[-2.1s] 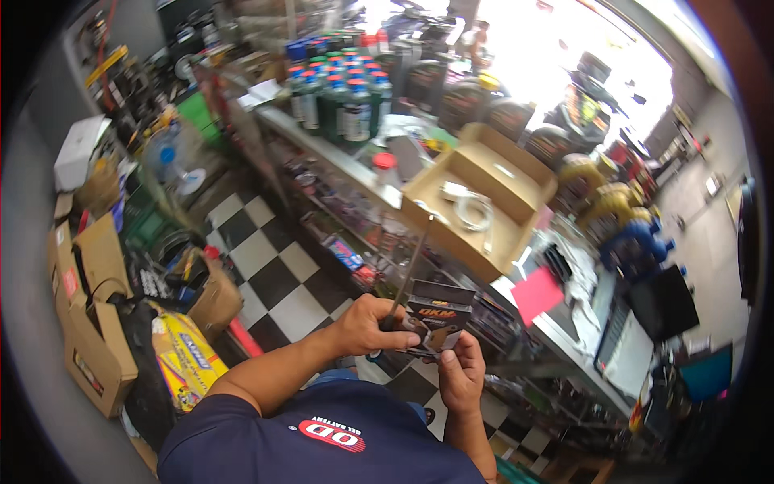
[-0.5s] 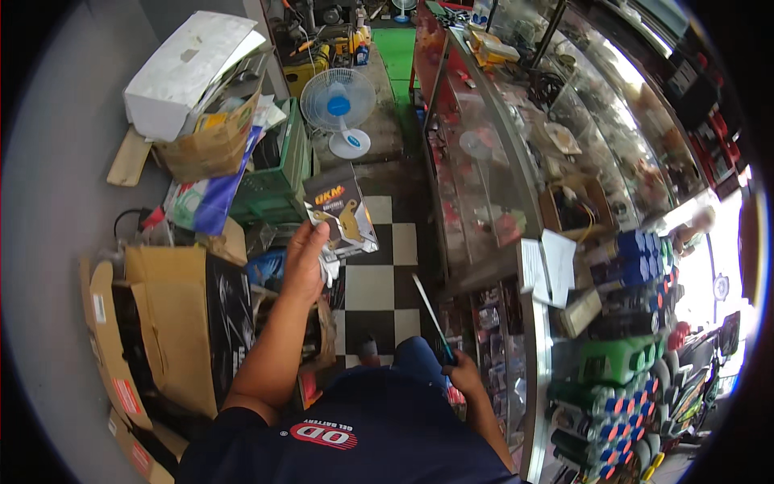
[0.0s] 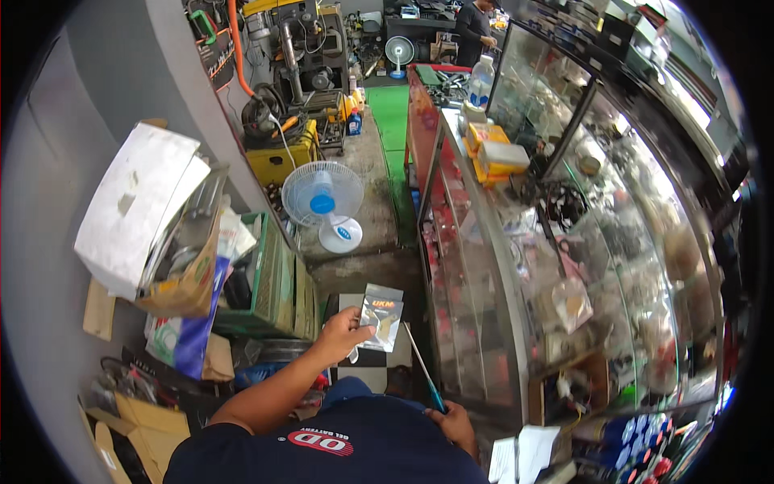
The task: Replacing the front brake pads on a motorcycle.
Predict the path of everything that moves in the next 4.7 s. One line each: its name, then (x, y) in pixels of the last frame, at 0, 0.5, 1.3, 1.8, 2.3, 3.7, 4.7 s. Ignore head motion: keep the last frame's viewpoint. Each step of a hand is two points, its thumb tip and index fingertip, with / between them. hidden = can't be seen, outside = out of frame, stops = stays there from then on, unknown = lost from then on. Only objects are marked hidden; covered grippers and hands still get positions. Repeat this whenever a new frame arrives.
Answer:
brake pad package: (380, 318) (355, 202) (342, 104) (367, 81) (373, 83) (429, 53) (500, 76)
long blue-handled screwdriver: (426, 373) (432, 262) (379, 71) (395, 66) (408, 51) (443, 71) (492, 85)
left hand: (372, 328)/(372, 319) (348, 202)/(347, 206) (338, 103)/(338, 107) (363, 78)/(359, 85) (372, 79)/(367, 84) (427, 51)/(427, 53) (498, 73)/(500, 78)
right hand: (429, 412)/(435, 413) (433, 294)/(442, 302) (379, 85)/(384, 91) (397, 76)/(401, 82) (405, 58)/(407, 61) (435, 71)/(438, 78) (478, 80)/(476, 83)

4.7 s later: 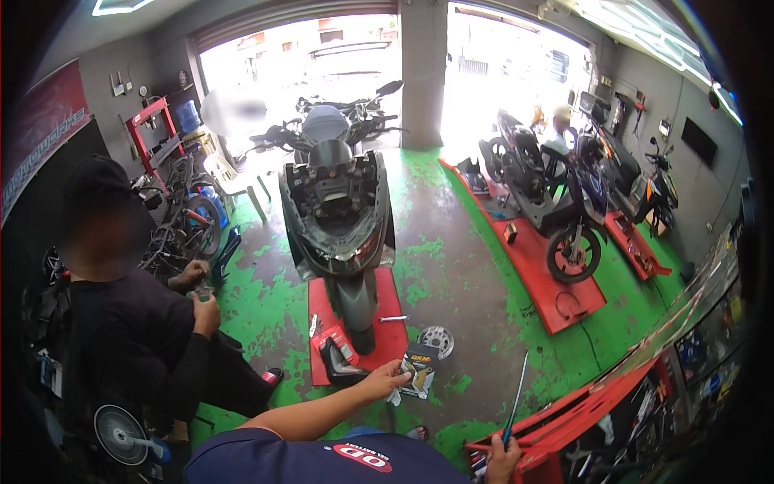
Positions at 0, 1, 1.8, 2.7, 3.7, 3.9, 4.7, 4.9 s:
brake pad package: (417, 370) (517, 298) (578, 279) (630, 279) (656, 306) (648, 309) (624, 303) (624, 302)
long blue-handled screwdriver: (515, 405) (578, 336) (608, 344) (640, 332) (652, 302) (646, 306) (625, 296) (625, 294)
left hand: (411, 373)/(416, 368) (516, 280)/(516, 296) (580, 267)/(577, 280) (631, 274)/(628, 283) (660, 302)/(656, 312) (653, 310)/(650, 316) (626, 305)/(622, 309) (626, 303)/(621, 306)
right hand: (495, 437)/(495, 441) (549, 351)/(553, 351) (596, 356)/(593, 361) (634, 337)/(630, 343) (613, 349)/(606, 362) (564, 390)/(559, 393) (545, 425)/(541, 425) (545, 428)/(543, 428)

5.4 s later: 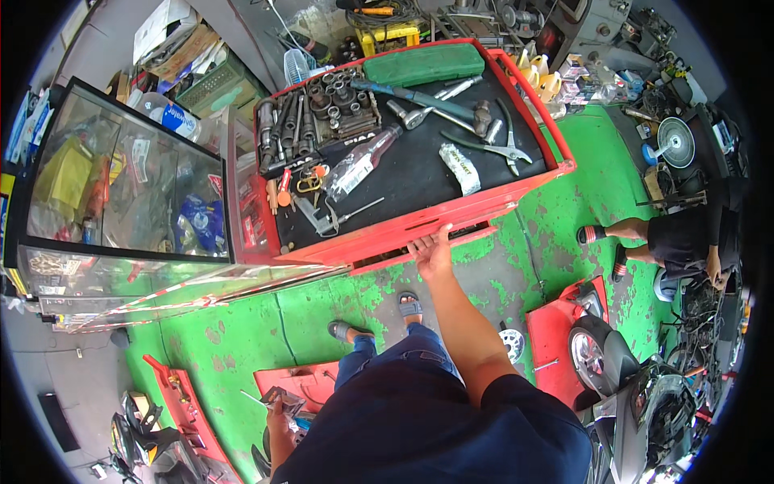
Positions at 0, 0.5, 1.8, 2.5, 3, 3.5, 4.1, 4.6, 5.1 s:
brake pad package: (282, 402) (277, 394) (286, 400) (287, 393) (294, 396) (294, 402) (279, 401) (280, 394) (281, 366)
long blue-handled screwdriver: (273, 410) (271, 402) (279, 406) (275, 398) (284, 402) (283, 409) (262, 401) (262, 388) (267, 380)
red drawer with spanners and blue socket case: (417, 236) (428, 255) (431, 271) (431, 271) (421, 241) (415, 238) (425, 230) stops
red drawer with pliers and T-wrenches: (421, 252) (421, 252) (421, 252) (421, 252) (421, 252) (421, 252) (423, 251) (425, 257) (433, 274)
small dark hex key: hidden hidden (429, 289) (445, 308) (426, 256) hidden hidden hidden hidden
left hand: (277, 397)/(282, 395) (273, 390)/(278, 386) (283, 397)/(288, 396) (284, 391)/(287, 393) (291, 395)/(296, 396) (293, 401)/(298, 402) (286, 407)/(282, 403) (285, 395)/(287, 396) (288, 363)/(289, 368)
right hand: (451, 224)/(425, 223) (460, 269)/(440, 273) (427, 295)/(436, 283) (441, 308)/(441, 312) (424, 252)/(424, 261) (433, 244)/(432, 240) (438, 233)/(418, 229) (439, 258)/(425, 258) (450, 298)/(439, 301)

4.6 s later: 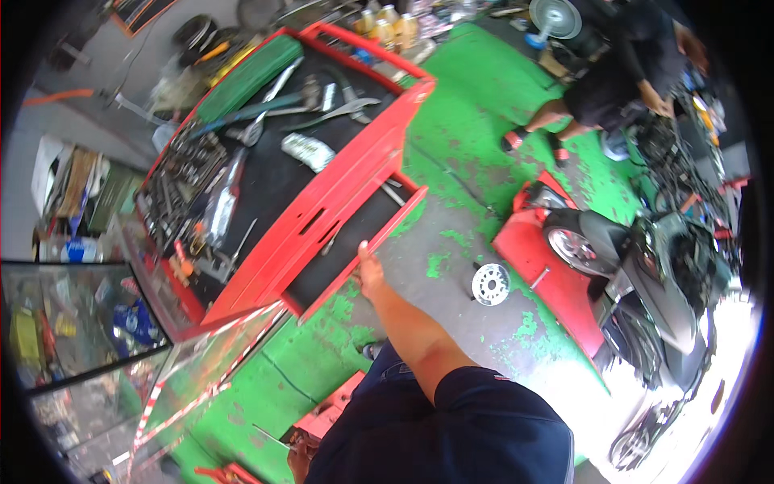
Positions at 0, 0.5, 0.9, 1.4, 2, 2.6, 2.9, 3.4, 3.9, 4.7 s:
brake pad package: (300, 440) (288, 415) (294, 420) (310, 436) (313, 449) (314, 450) (307, 432) (305, 417) (307, 414) (341, 385)
long blue-handled screwdriver: (282, 443) (283, 434) (284, 427) (300, 442) (302, 455) (305, 456) (295, 438) (285, 411) (283, 405) (328, 350)
red drawer with pliers and T-wrenches: (353, 248) (368, 260) (374, 267) (369, 272) stops
steel T-handle socket wrench: hidden (364, 233) (364, 233) (364, 233) (364, 233) (361, 252) (366, 256) (387, 222) (346, 281) (302, 376)
left hand: (304, 438)/(308, 438) (292, 409)/(297, 412) (296, 422)/(294, 429) (312, 438)/(312, 440) (316, 450)/(314, 452) (321, 453)/(319, 457) (316, 439)/(314, 443) (313, 426)/(306, 426) (319, 427)/(310, 426) (343, 407)/(328, 402)
right hand: (364, 242)/(355, 249) (396, 272)/(389, 280) (407, 283)/(402, 289) (405, 292)/(407, 298) (413, 226)/(415, 225) (383, 223)/(380, 219) (399, 231)/(391, 230) (411, 228)/(405, 224) (379, 289)/(366, 289) (310, 367)/(307, 365)

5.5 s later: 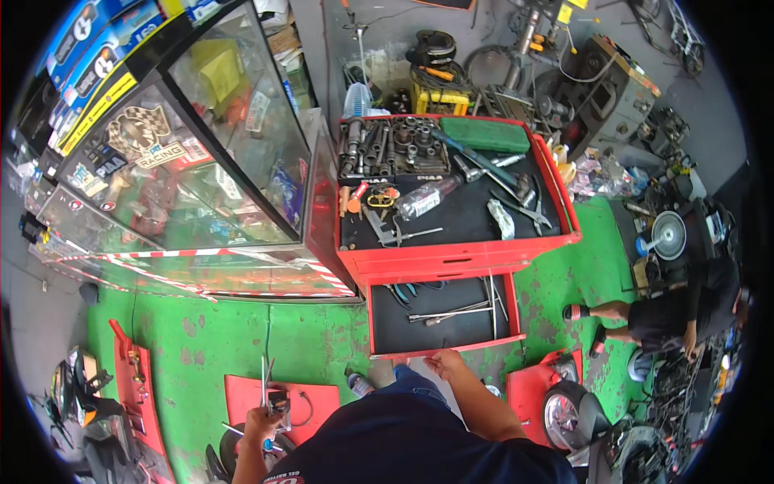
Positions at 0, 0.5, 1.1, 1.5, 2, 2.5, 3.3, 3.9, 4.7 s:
brake pad package: (277, 405) (292, 433) (233, 389) (149, 358) (116, 358) (106, 343) (90, 331) (95, 342) (118, 356)
long blue-handled screwdriver: (264, 402) (277, 435) (225, 396) (146, 369) (115, 369) (96, 353) (90, 342) (95, 320) (106, 328)
red drawer with pliers and T-wrenches: (443, 315) (431, 291) hidden hidden hidden hidden hidden hidden hidden
steel T-handle socket wrench: (267, 390) (276, 424) (228, 398) (147, 369) (111, 364) (94, 349) (88, 343) (103, 353) (120, 363)
left hand: (283, 415)/(277, 418) (297, 438)/(293, 442) (241, 397)/(242, 398) (153, 360)/(160, 366) (115, 357)/(120, 356) (99, 341)/(103, 341) (87, 331)/(91, 330) (93, 342)/(95, 341) (116, 352)/(121, 356)
right hand: (432, 357)/(431, 354) (429, 294)/(432, 286) (357, 315)/(361, 313) (230, 334)/(231, 329) (149, 352)/(150, 356) (115, 332)/(116, 337) (97, 333)/(101, 334) (98, 312)/(99, 311) (103, 317)/(106, 317)

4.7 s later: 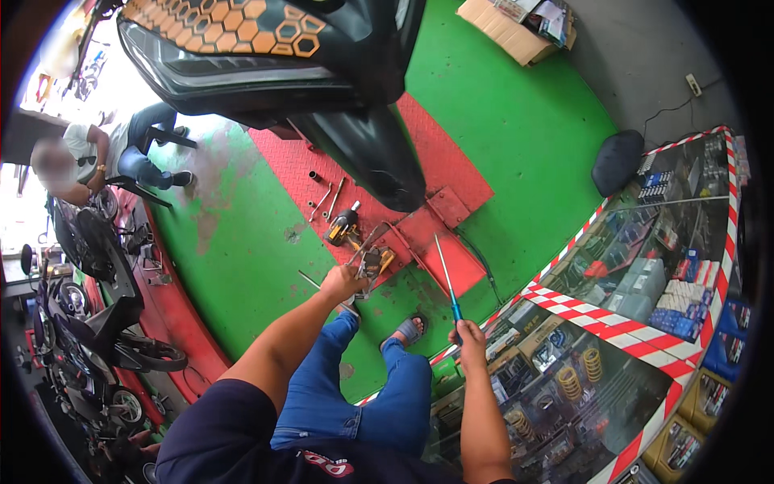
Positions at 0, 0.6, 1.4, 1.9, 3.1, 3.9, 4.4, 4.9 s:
brake pad package: (369, 264) (372, 232) stops
long blue-handled screwdriver: (450, 288) (426, 218) (422, 177) (414, 175) (412, 199) (415, 190) (409, 186) (415, 194)
steel T-handle socket wrench: (353, 258) (356, 222) (364, 212) stops
scooter front fork with black fender: (369, 151) (369, 151) (369, 151) (371, 137) (368, 139) (300, 139) (281, 146) (281, 146)
left hand: (368, 281)/(358, 278) (373, 240)/(362, 233) (357, 211)/(348, 213) (352, 137)/(345, 131) (388, 141)/(377, 132) (383, 124)/(376, 122) (383, 129)/(372, 126) (384, 129)/(374, 129)
right hand: (461, 320)/(455, 324) (445, 252)/(441, 250) (443, 198)/(439, 199) (426, 201)/(430, 206) (409, 205)/(413, 213) (417, 208)/(424, 215) (415, 214)/(424, 219) (422, 213)/(428, 219)

